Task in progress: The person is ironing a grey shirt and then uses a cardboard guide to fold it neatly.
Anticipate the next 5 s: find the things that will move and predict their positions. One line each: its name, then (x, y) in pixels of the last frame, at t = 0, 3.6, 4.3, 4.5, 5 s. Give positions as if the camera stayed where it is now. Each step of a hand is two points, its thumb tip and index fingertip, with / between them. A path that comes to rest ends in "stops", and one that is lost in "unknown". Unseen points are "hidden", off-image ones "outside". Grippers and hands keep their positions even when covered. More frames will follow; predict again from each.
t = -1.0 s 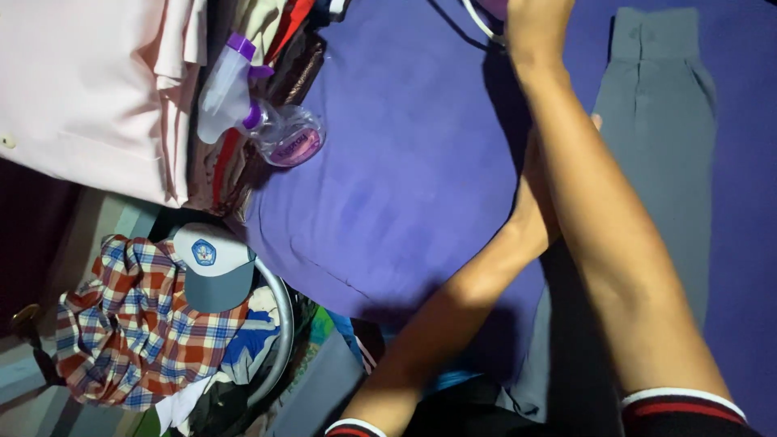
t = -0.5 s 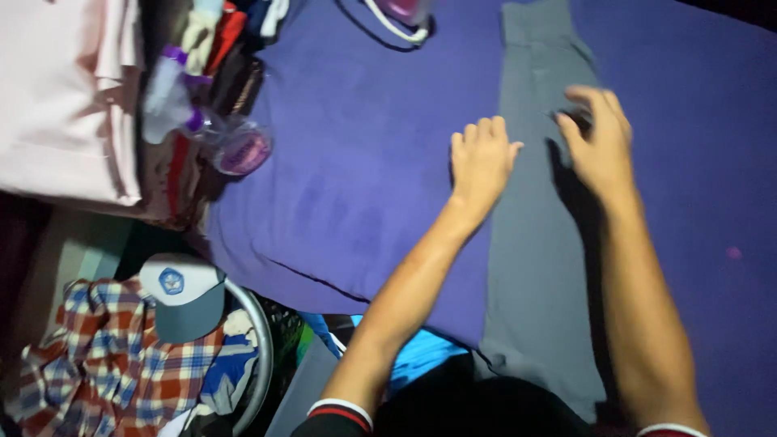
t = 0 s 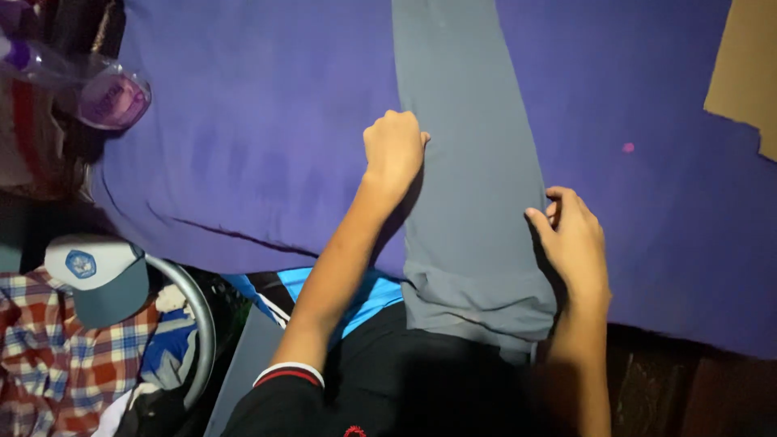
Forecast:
grey long-sleeved shirt: (474, 206) (475, 163) (510, 196) (513, 198) (518, 188)
left hand: (430, 135)/(407, 138) (269, 62)/(246, 20) (391, 214)/(390, 194) (403, 235)/(403, 190) (323, 173)/(315, 150)
right hand: (531, 210)/(551, 192) (704, 90)/(737, 53) (630, 271)/(652, 282) (588, 253)/(619, 263) (641, 242)/(666, 227)

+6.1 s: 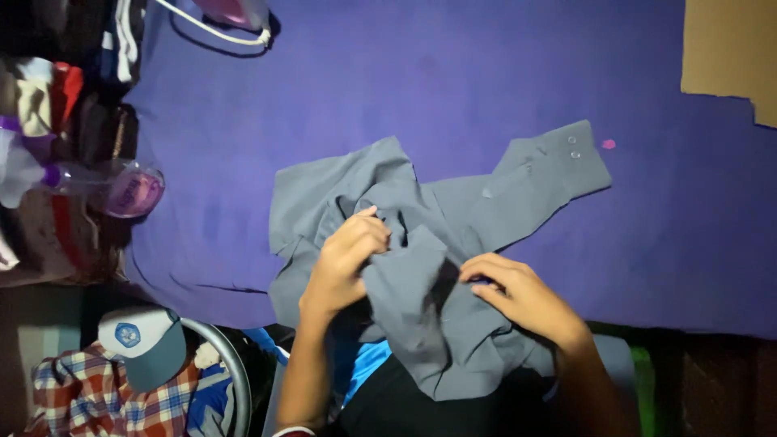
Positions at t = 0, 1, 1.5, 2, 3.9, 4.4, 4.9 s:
grey long-sleeved shirt: (419, 255) (385, 300) (478, 119) (428, 81) outside (447, 58) (471, 98)
left hand: (390, 263)/(381, 249) outside/(126, 418) (326, 254)/(308, 230) (285, 243)/(286, 220) outside (173, 150)/(153, 126) (303, 240)/(282, 216)
right hand: (471, 288)/(464, 277) (697, 253)/(646, 215) outside (558, 179)/(576, 160) outside (698, 183)/(711, 172) (687, 226)/(695, 226)

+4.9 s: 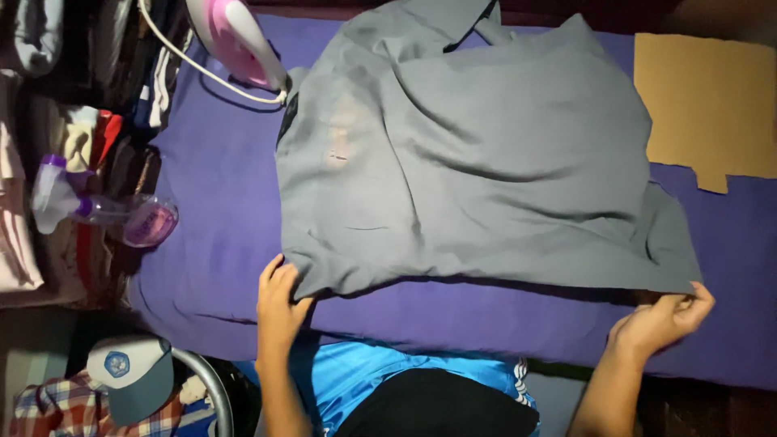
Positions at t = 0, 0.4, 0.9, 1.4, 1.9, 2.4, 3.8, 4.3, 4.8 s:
grey long-sleeved shirt: (474, 164) (463, 182) (448, 240) (476, 256) (478, 245) (487, 216) (490, 195) (473, 213) (458, 240)
left hand: (315, 291)/(297, 267) (243, 300)/(237, 290) (284, 421)/(266, 394) (290, 265)/(260, 260) (280, 265)/(260, 264) (372, 62)/(364, 42) outside outside (363, 158)/(346, 125)
right hand: (676, 286)/(684, 287) (646, 286)/(655, 287) (667, 337)/(655, 328) (704, 417)/(709, 400) outside/(709, 424) (647, 112)/(675, 70) (706, 88)/(722, 92) (669, 99)/(687, 94) (515, 230)/(523, 192)

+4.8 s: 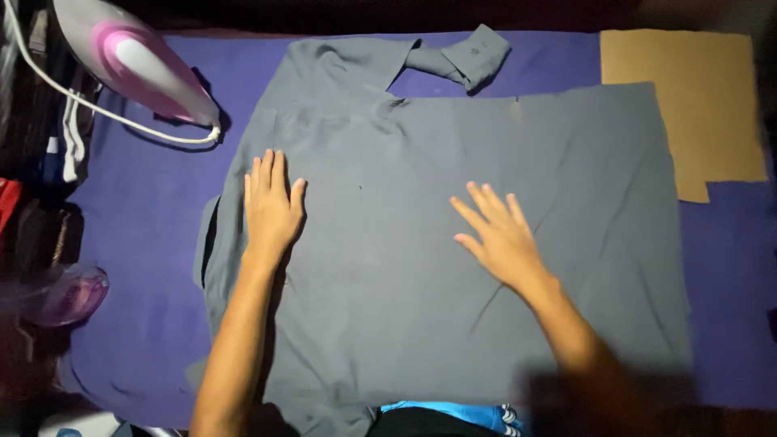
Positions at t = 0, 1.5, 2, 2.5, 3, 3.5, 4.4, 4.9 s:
grey long-sleeved shirt: (431, 249) (431, 249) (431, 249) (431, 249) (431, 249) (445, 322) (434, 309) (431, 257)
cardboard folding guide: (688, 103) (726, 78) outside (768, 69) (452, 232) (394, 232) (400, 221) (334, 237)
left hand: (302, 182)/(280, 152) (607, 223)/(623, 178) (625, 197)/(633, 162) (541, 239)/(551, 211) (209, 330)/(178, 326) (199, 319)/(202, 324) (179, 225)/(179, 237) (182, 237)/(182, 226)
right hand: (462, 233)/(463, 195) (694, 177)/(711, 174) outside outside (398, 314)/(387, 312) (455, 235)/(475, 198) (459, 226)/(486, 200) (421, 250)/(416, 252)

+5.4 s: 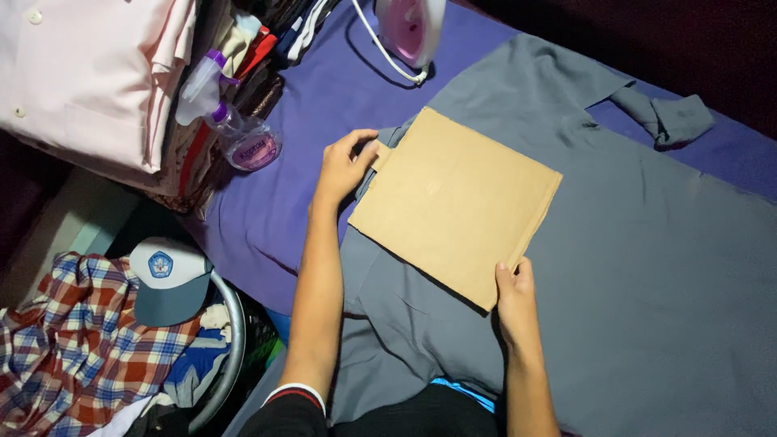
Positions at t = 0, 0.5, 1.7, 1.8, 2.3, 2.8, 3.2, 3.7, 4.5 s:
grey long-sleeved shirt: (571, 273) (571, 273) (571, 273) (571, 273) (571, 277) (584, 287) (569, 280) (555, 280) (574, 306)
cardboard folding guide: (456, 206) (455, 207) (446, 202) (446, 203) (448, 200) (468, 170) stops
left hand: (371, 142)/(373, 133) (378, 161)/(375, 141) (374, 155)/(365, 135) (365, 156)/(353, 139) (339, 231)/(334, 233) (360, 274)/(345, 260) (338, 319)/(329, 307) (331, 344)/(335, 337) (278, 324)/(306, 308)
right hand: (507, 262)/(504, 256) (495, 269)/(508, 257) (497, 269)/(519, 243) (497, 269)/(519, 243) (499, 272)/(521, 246) (524, 298)/(546, 272) outside outside outside

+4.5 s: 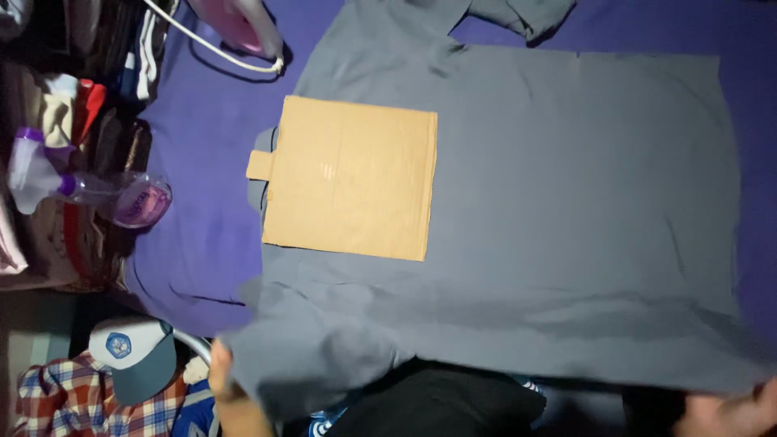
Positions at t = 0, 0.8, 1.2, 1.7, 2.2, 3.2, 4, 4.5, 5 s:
grey long-sleeved shirt: (498, 212) (500, 152) (506, 152) (505, 150) (501, 152) (477, 147) (477, 147) (477, 147) (481, 152)
left hand: (223, 349)/(251, 321) (293, 168)/(278, 145) (295, 188)/(278, 163) (291, 188)/(277, 163) (278, 187)/(261, 162) (276, 164)/(264, 139) (270, 160)/(257, 141) (256, 204)/(232, 183) (268, 292)/(253, 295)
right hand: (723, 354)/(763, 325) (671, 245)/(690, 235) (704, 271)/(723, 268) (746, 274)/(753, 266) (723, 246)/(730, 250) (669, 167)/(672, 155) (361, 177)/(367, 148) (371, 173)/(373, 155) (370, 198)/(368, 181)

